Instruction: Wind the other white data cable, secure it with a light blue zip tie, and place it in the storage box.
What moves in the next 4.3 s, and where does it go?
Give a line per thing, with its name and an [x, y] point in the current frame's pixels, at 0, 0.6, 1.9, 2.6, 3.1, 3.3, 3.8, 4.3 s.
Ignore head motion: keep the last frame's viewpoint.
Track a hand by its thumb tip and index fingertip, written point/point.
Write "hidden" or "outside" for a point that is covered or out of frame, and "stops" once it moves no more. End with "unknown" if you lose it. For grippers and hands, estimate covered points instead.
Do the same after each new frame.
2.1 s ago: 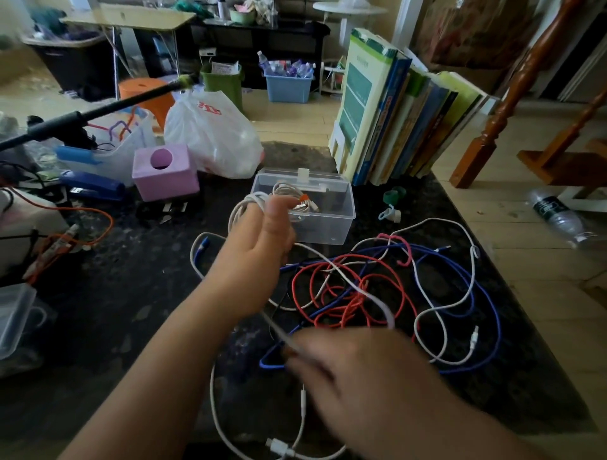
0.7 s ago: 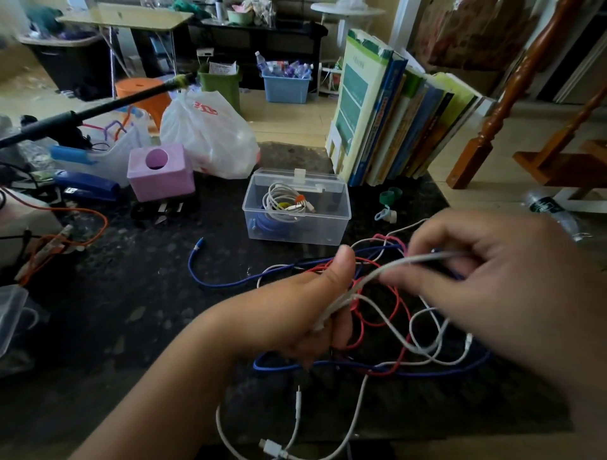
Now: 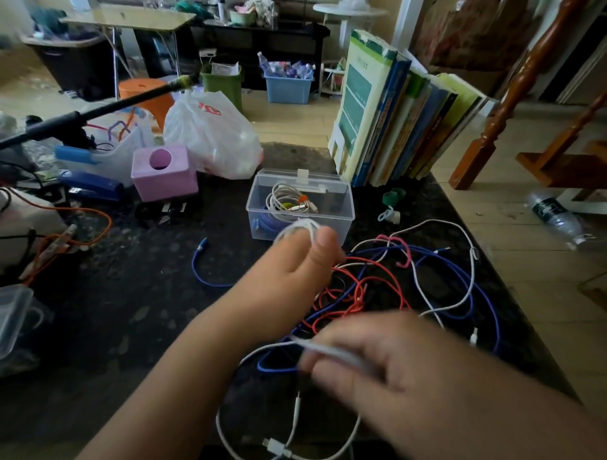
white data cable: [302, 230] [273, 225] [291, 241] [325, 284] [326, 253] [322, 247] [327, 262] [324, 267]
left hand: [320, 215]/[344, 265] [206, 150]/[337, 186] [276, 186]/[322, 239] [339, 209]/[326, 271] [315, 202]/[299, 267] [301, 196]/[298, 272] [314, 216]/[299, 268] [302, 206]/[281, 256]
right hand: [302, 358]/[293, 347] [328, 297]/[306, 312] [296, 362]/[285, 370] [320, 295]/[308, 325] [322, 291]/[303, 312] [326, 312]/[338, 336] [339, 286]/[329, 295] [331, 295]/[312, 291]

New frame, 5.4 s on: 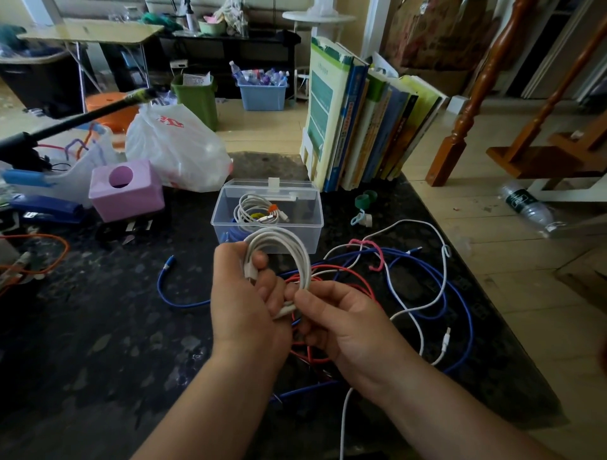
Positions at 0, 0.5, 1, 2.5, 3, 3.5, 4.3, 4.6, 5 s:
white data cable: [285, 266] [314, 288] [307, 286] [313, 321] [315, 322] [325, 335] [308, 309] [299, 316] [313, 319]
light blue zip tie: [358, 218] [356, 219] hidden [341, 318] [332, 288] [327, 282] [319, 271] [305, 265] [311, 275]
left hand: [253, 244]/[261, 268] [295, 257]/[294, 282] [296, 256]/[291, 279] [320, 286]/[320, 304] [336, 296]/[326, 303] [344, 310]/[333, 304] [324, 269]/[306, 285] [310, 261]/[301, 281] [326, 272]/[311, 287]
right hand: [296, 301]/[287, 292] [364, 216]/[357, 212] [340, 213]/[344, 211] [320, 286]/[338, 297] [326, 273]/[324, 293] [327, 273]/[315, 295] [328, 268]/[329, 279] [312, 284]/[306, 281] [316, 292]/[319, 277]

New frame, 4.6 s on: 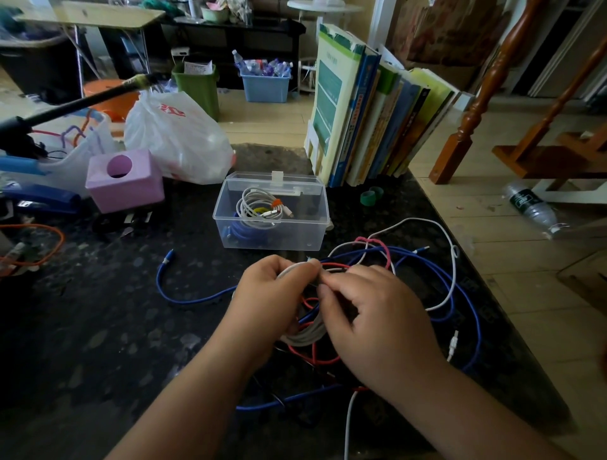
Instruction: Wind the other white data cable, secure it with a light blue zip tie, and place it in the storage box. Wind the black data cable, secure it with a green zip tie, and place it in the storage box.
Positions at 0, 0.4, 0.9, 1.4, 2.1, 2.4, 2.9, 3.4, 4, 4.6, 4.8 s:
white data cable: [305, 318] [320, 322] [312, 339] [324, 351] [299, 359] [285, 364] [277, 349] [278, 359] [288, 271] [306, 214] [306, 214]
light blue zip tie: [314, 265] [321, 276] [331, 293] [343, 314] [329, 326] [324, 325] [315, 324] [295, 327] [309, 252] [307, 202] [307, 202]
left hand: [318, 260]/[308, 280] [335, 273]/[319, 288] [343, 293]/[322, 301] [346, 303]/[328, 305] [336, 321]/[309, 317] [334, 342]/[307, 338] [321, 325]/[294, 317] [314, 306]/[282, 311] [257, 228]/[257, 247] [269, 283]/[269, 285] [306, 314]/[298, 316]
right hand: [321, 285]/[314, 281] [324, 293]/[327, 277] [309, 316]/[302, 324] [331, 313]/[312, 328] [322, 322]/[319, 331] [315, 338]/[313, 339] [315, 329]/[303, 319] [297, 331]/[295, 306] [302, 259]/[298, 245] [320, 187]/[318, 180] [345, 248]/[323, 254]

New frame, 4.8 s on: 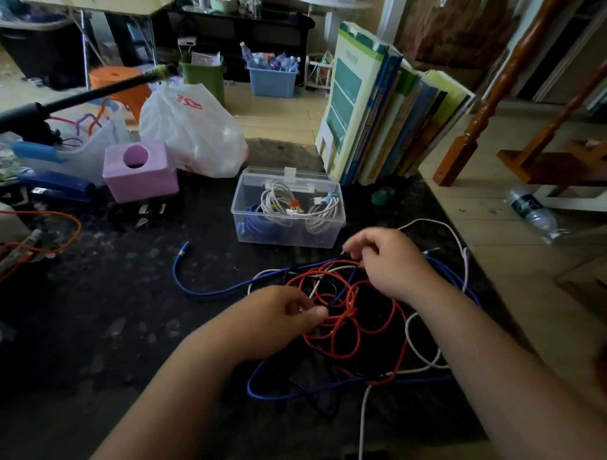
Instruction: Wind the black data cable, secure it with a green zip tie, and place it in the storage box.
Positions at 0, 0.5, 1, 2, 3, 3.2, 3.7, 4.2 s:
red data cable: [343, 313] [341, 316] [370, 289] hidden [253, 297] [253, 291] [331, 242] [263, 266]
long blue cable: [346, 270] [346, 270] [346, 270] [367, 287] [380, 287] stops
left hand: [326, 310]/[317, 311] [335, 314]/[324, 326] [354, 311]/[341, 303] unknown
right hand: [362, 246]/[342, 252] [329, 312]/[325, 317] [424, 225]/[440, 246] [317, 327]/[313, 301] [273, 344]/[270, 273] [262, 317]/[265, 326] [299, 263]/[289, 262] [322, 269]/[326, 275]

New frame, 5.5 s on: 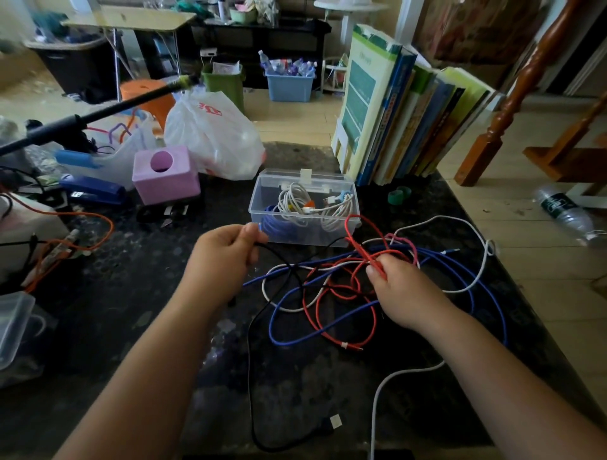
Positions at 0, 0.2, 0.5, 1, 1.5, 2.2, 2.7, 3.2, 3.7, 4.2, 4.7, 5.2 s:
black data cable: [285, 280] [282, 271] [283, 266] [315, 244] [308, 223] [280, 235] [299, 236] [254, 234] [274, 226] [283, 232] [226, 262] [302, 272]
red data cable: [356, 280] [353, 285] [372, 306] stops
long blue cable: [365, 275] [365, 275] [365, 275] [364, 299] [381, 280] [356, 261] [368, 298] [370, 268] [422, 285] stops
left hand: [251, 221]/[267, 243] [247, 203]/[252, 220] [252, 197]/[246, 197] [225, 219]/[224, 201] [306, 233]/[325, 244] [250, 197]/[267, 201] [272, 265]/[295, 218] [184, 217]/[187, 170] [240, 222]/[260, 185] [300, 249]/[315, 257] [177, 153]/[203, 170] [315, 274]/[297, 281]
right hand: [368, 263]/[373, 279] [349, 286]/[375, 295] [299, 278]/[301, 254] [346, 233]/[333, 252] [325, 281]/[317, 240] [360, 258]/[359, 279] [320, 265]/[315, 264] [379, 250]/[390, 268] [239, 319]/[267, 240] [273, 297]/[264, 282] [300, 301]/[311, 313] [307, 279]/[314, 293]

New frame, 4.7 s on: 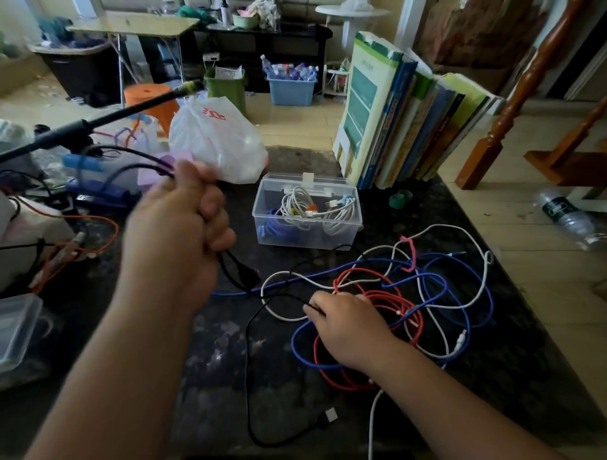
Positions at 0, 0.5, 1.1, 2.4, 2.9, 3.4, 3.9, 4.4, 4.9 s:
black data cable: [232, 266] [305, 275] [334, 244] [330, 282] [318, 269] [301, 222] [316, 252] [305, 238] [317, 237]
left hand: [185, 158]/[210, 175] [318, 277]/[301, 284] [322, 229]/[305, 256] [337, 273]/[331, 283] [321, 250]/[321, 263] [286, 202]/[296, 216] [322, 249]/[328, 268] [295, 219]/[312, 235] [342, 268]/[335, 287]
right hand: [303, 303]/[314, 315] [310, 282]/[317, 296] [317, 288]/[320, 300] [321, 293]/[327, 309] [326, 289]/[344, 307] [336, 292]/[354, 314] [326, 297]/[344, 314] [303, 294]/[317, 262] [402, 206]/[372, 227]

